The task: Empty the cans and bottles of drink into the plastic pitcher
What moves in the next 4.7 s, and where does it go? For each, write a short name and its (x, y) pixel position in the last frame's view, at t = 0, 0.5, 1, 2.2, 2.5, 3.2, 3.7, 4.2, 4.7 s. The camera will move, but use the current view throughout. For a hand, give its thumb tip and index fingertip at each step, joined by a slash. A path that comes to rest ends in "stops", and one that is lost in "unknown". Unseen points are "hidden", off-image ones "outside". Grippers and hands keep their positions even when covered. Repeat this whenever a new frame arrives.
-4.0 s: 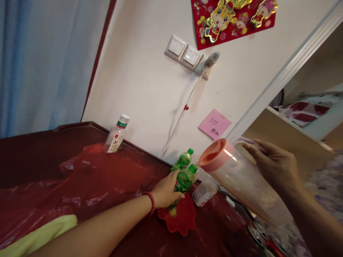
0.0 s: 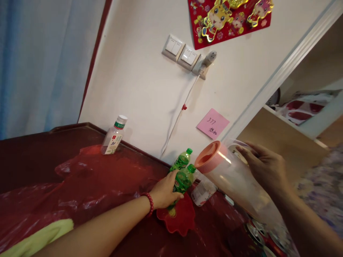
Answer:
clear plastic pitcher with orange lid: hidden (225, 199) (221, 220) (241, 228) stops
green bottle cap: hidden hidden hidden outside outside (200, 164) (196, 163) (199, 164) (200, 165)
left hand: (181, 197)/(181, 171) (182, 193)/(184, 169) (184, 189)/(184, 168) (185, 190)/(184, 168) (185, 191)/(185, 169) (184, 191)/(186, 170) (183, 191)/(184, 169) (185, 190)/(184, 168) (185, 189)/(183, 167)

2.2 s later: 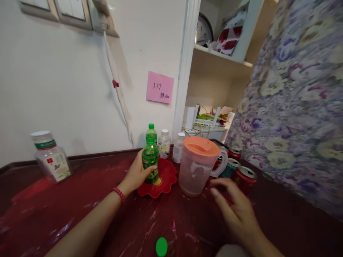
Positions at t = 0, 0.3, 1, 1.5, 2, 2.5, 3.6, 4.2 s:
green bottle cap: (161, 247) (164, 239) (148, 139) (147, 139) (148, 139) stops
right hand: (214, 192)/(212, 186) outside/(153, 252) (150, 143)/(143, 139) (149, 140)/(144, 136) stops

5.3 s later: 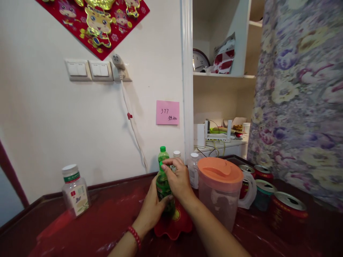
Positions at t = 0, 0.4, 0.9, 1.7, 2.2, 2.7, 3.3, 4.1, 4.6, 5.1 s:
green plastic tea bottle: (164, 190) (164, 190) (163, 190) (164, 190) (162, 191) (153, 183) (134, 166) (153, 171) (150, 177) (150, 177)
green bottle cap: (162, 165) (164, 165) (163, 164) (163, 165) (160, 166) (144, 158) (124, 147) (150, 152) (148, 155) (148, 155)
clear bottle with white label and green neck band: (76, 193) (76, 193) (76, 193) (76, 193) (76, 193) (76, 193) (76, 193) (76, 193) (72, 201) (74, 193)
left hand: (171, 194)/(162, 172) (171, 194)/(162, 172) (171, 194)/(162, 172) (171, 194)/(162, 172) (170, 195)/(162, 172) (161, 182)/(153, 168) (141, 164)/(130, 160) (154, 170)/(142, 162) (81, 177)/(46, 180) (84, 184)/(73, 185)
right hand: (165, 165)/(162, 164) (163, 165)/(164, 163) (163, 165)/(161, 159) (163, 165)/(163, 158) (164, 166)/(162, 159) (169, 159)/(170, 153) (240, 142)/(240, 134) (309, 136)/(305, 131) unknown

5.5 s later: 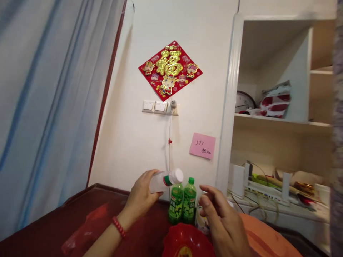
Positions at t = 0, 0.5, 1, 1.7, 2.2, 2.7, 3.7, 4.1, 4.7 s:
clear plastic pitcher with orange lid: (265, 241) (265, 241) (265, 241) (265, 241) (265, 241) (265, 241) outside outside (240, 225)
clear bottle with white label and green neck band: (161, 182) (167, 190) (168, 192) (155, 174) (187, 226) (187, 229) (190, 233) (193, 233) (194, 234)
white bottle cap: (177, 176) (194, 197) (197, 202) (178, 211) outside hidden hidden hidden hidden
left hand: (159, 190)/(160, 173) (159, 199)/(173, 181) (159, 201)/(176, 183) (160, 174)/(154, 167) (193, 229)/(185, 208) (192, 238)/(184, 212) (194, 242)/(187, 212) (193, 248)/(188, 216) (193, 255)/(190, 220)
right hand: (205, 195)/(200, 188) (195, 199)/(190, 196) (196, 203)/(192, 200) (183, 218)/(172, 198) outside outside outside (321, 243)/outside (249, 175)/(259, 189)

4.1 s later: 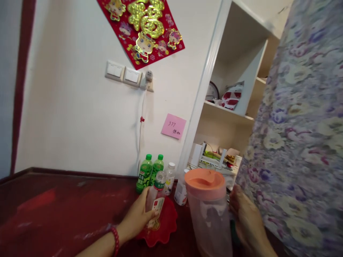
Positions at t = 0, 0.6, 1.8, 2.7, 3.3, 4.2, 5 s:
clear plastic pitcher with orange lid: (209, 214) (198, 186) (192, 173) (190, 171) (189, 170) stops
right hand: (235, 186)/(231, 196) (206, 150)/(209, 160) (188, 144)/(197, 151) (185, 142)/(194, 149) (183, 142)/(192, 148) stops

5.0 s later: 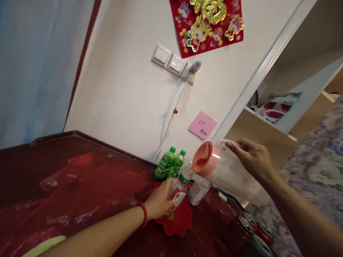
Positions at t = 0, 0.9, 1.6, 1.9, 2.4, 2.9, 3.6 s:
clear plastic pitcher with orange lid: (230, 172) (230, 172) (230, 170) (230, 170) (229, 170) (227, 170) (222, 174)
right hand: (227, 143)/(232, 151) (224, 143)/(231, 151) (223, 142)/(229, 149) (223, 141)/(228, 148) (220, 142)/(225, 147) (217, 142)/(223, 148) (227, 146)/(235, 159)

